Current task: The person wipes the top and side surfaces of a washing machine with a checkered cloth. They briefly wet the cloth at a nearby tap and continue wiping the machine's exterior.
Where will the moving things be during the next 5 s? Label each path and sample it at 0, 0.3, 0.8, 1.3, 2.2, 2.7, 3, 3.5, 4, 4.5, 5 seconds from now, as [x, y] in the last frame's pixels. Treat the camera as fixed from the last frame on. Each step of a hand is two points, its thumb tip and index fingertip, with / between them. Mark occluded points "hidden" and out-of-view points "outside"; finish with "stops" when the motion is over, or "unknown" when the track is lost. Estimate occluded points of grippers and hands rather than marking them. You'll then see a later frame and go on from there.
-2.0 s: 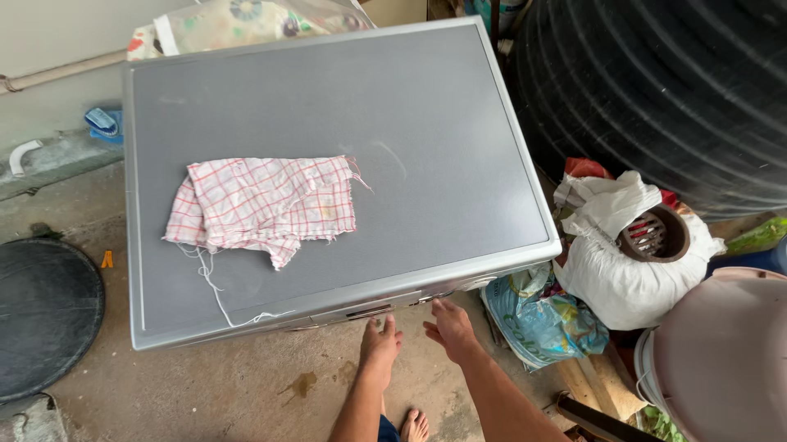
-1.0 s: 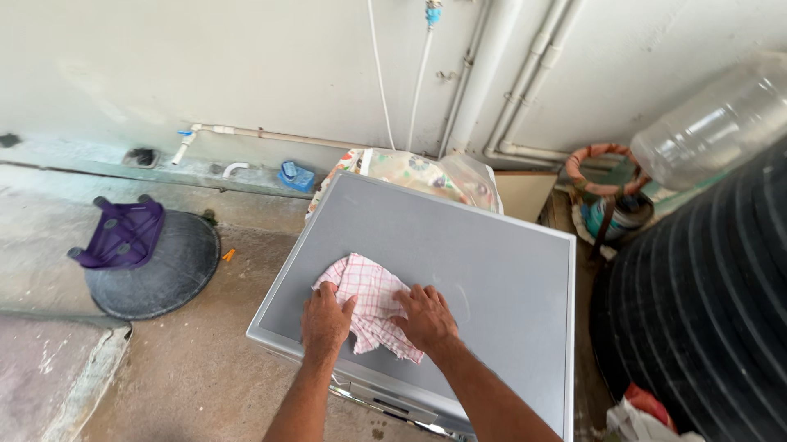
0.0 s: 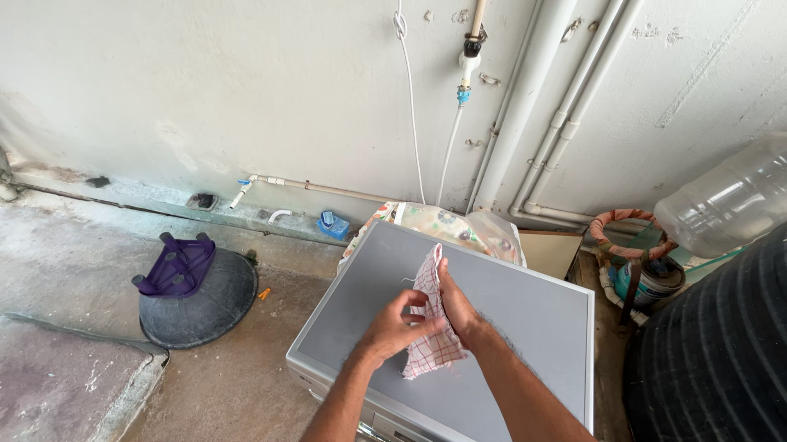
red and white checkered cloth: [430, 322] [412, 317] [395, 338] [381, 351] [391, 338] [380, 339] [377, 341] [359, 361] [367, 343] [384, 336] [430, 333]
left hand: [441, 323]/[426, 302] [404, 312]/[406, 304] [315, 334]/[322, 292] [318, 346]/[293, 312] [292, 318]/[285, 299] [316, 334]/[316, 330] [313, 332]/[313, 334] [296, 359]/[295, 359] [279, 353]/[277, 349] [293, 321]/[290, 321] [402, 280]/[419, 293]
right hand: [445, 260]/[417, 284] [419, 277]/[406, 281] [440, 318]/[441, 297] [462, 331]/[473, 310] [484, 290]/[490, 284] [467, 320]/[470, 309] [451, 325]/[465, 310] [423, 328]/[442, 308] [456, 300]/[454, 290] [473, 334]/[472, 321] [461, 310]/[437, 313]

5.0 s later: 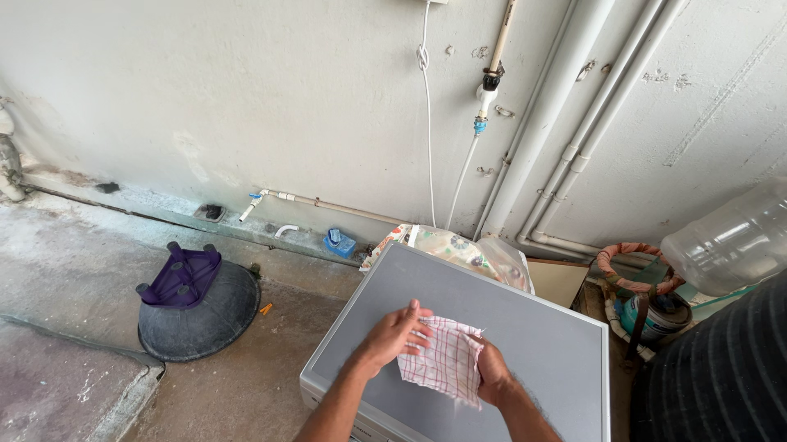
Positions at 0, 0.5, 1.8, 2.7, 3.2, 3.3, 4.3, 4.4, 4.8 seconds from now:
red and white checkered cloth: [440, 359] [437, 348] [401, 296] [402, 336] [404, 372] [409, 374] [438, 396] [452, 398] [458, 390]
left hand: [414, 304]/[429, 317] [414, 341]/[443, 352] [385, 385]/[345, 347] [384, 393]/[344, 345] [381, 419]/[347, 349] [379, 420]/[346, 349] [381, 381]/[350, 348] stops
right hand: [469, 335]/[445, 337] [433, 370]/[441, 339] [368, 317]/[366, 293] [368, 357]/[366, 326] [377, 396]/[374, 364] [376, 397]/[372, 362] [407, 416]/[402, 391] [420, 401]/[420, 373] [428, 405]/[424, 374]

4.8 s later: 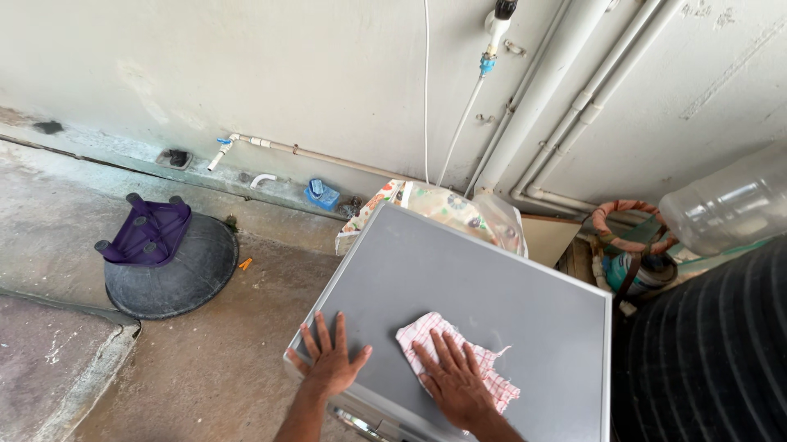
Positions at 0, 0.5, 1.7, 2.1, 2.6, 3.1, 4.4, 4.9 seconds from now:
red and white checkered cloth: [455, 361] [507, 342] [581, 324] [546, 269] [544, 264] [495, 239] [470, 213] [466, 217]
floral translucent plastic cover: [445, 210] [445, 210] [445, 210] [445, 210] [445, 210] [445, 210] [464, 230] [462, 229]
left hand: [370, 349]/[337, 315] [365, 349]/[333, 322] [548, 334]/[535, 313] [529, 291]/[510, 275] [512, 253]/[505, 242] [468, 229]/[461, 217] [467, 234]/[456, 226] [467, 231]/[456, 224]
right hand: [423, 377]/[418, 344] [478, 356]/[469, 327] [592, 337]/[574, 308] [539, 271]/[525, 254] [533, 252]/[517, 247] [490, 229]/[473, 227] [445, 227]/[442, 225] [442, 232]/[441, 232]

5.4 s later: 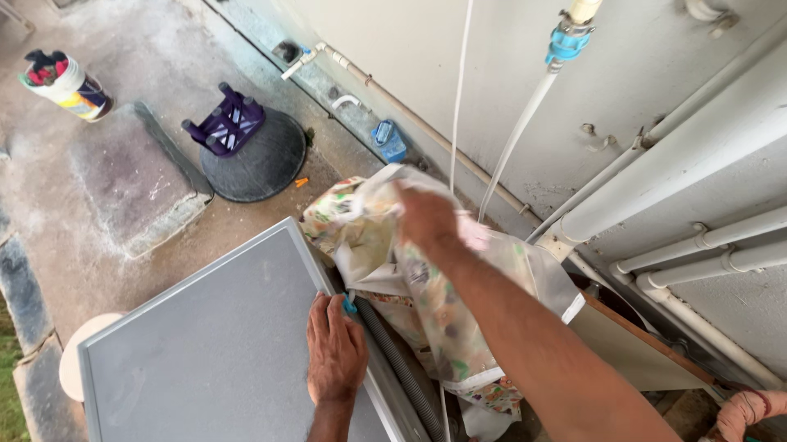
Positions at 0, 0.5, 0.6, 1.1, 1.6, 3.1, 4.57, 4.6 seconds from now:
red and white checkered cloth: [465, 228] [408, 259] [409, 246] [385, 271] [460, 354] [380, 263] [329, 259] [326, 256]
floral translucent plastic cover: [437, 285] [444, 269] [438, 265] [447, 262] [445, 262] [456, 267] stops
right hand: [404, 222]/[395, 186] [360, 273]/[361, 274] [361, 257]/[360, 258] [362, 261]/[360, 248] [439, 305]/[441, 303] [373, 261]/[371, 239] [324, 266]/[313, 242] [322, 264]/[310, 240]

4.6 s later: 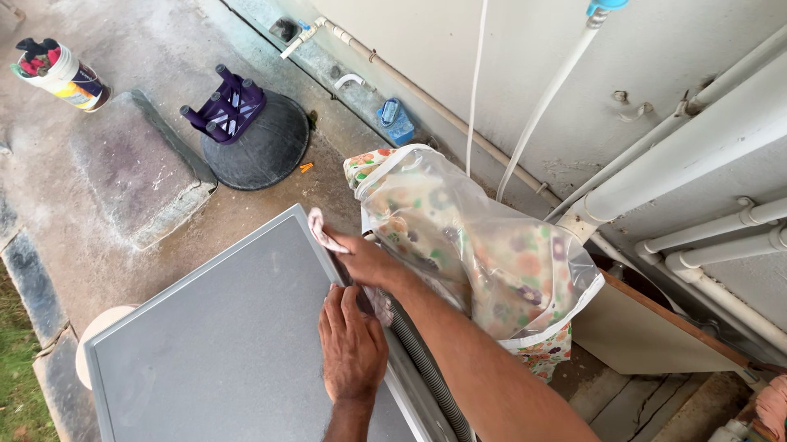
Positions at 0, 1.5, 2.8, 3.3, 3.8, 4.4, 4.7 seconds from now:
red and white checkered cloth: [336, 246] [433, 322] [347, 267] [324, 235] [404, 294] [426, 374] [449, 366]
left hand: [365, 317]/[353, 287] [368, 319]/[362, 295] [375, 319]/[354, 294] [369, 314]/[360, 297] [373, 313]/[360, 300] [373, 320]/[364, 307] [374, 321]/[366, 306]
right hand: [332, 254]/[319, 229] [450, 322]/[435, 320] [339, 281]/[329, 254] [316, 243]/[308, 220] [392, 287]/[389, 278] [423, 387]/[417, 364] [444, 372]/[425, 340]

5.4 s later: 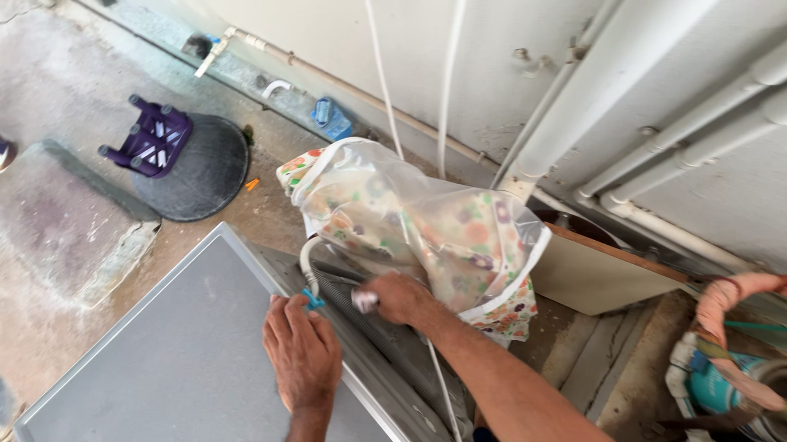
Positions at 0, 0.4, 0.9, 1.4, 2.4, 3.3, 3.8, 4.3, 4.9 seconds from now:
red and white checkered cloth: [366, 301] [337, 294] [358, 294] [351, 293] [528, 291] [396, 314] [378, 335] [365, 311] [387, 324]
left hand: [312, 315]/[302, 298] [310, 316]/[301, 299] [307, 319]/[299, 300] [315, 323]/[291, 287] [315, 326]/[305, 297] [305, 360]/[287, 348] [340, 363]/[316, 348] [348, 364]/[319, 346] [347, 365]/[319, 346]
right hand: [380, 306]/[354, 297] [359, 305]/[326, 284] [367, 304]/[346, 282] [352, 292]/[329, 266] [537, 271]/[518, 257] [387, 296]/[374, 284] [372, 340]/[352, 319] [355, 319]/[341, 297] [376, 324]/[357, 306]

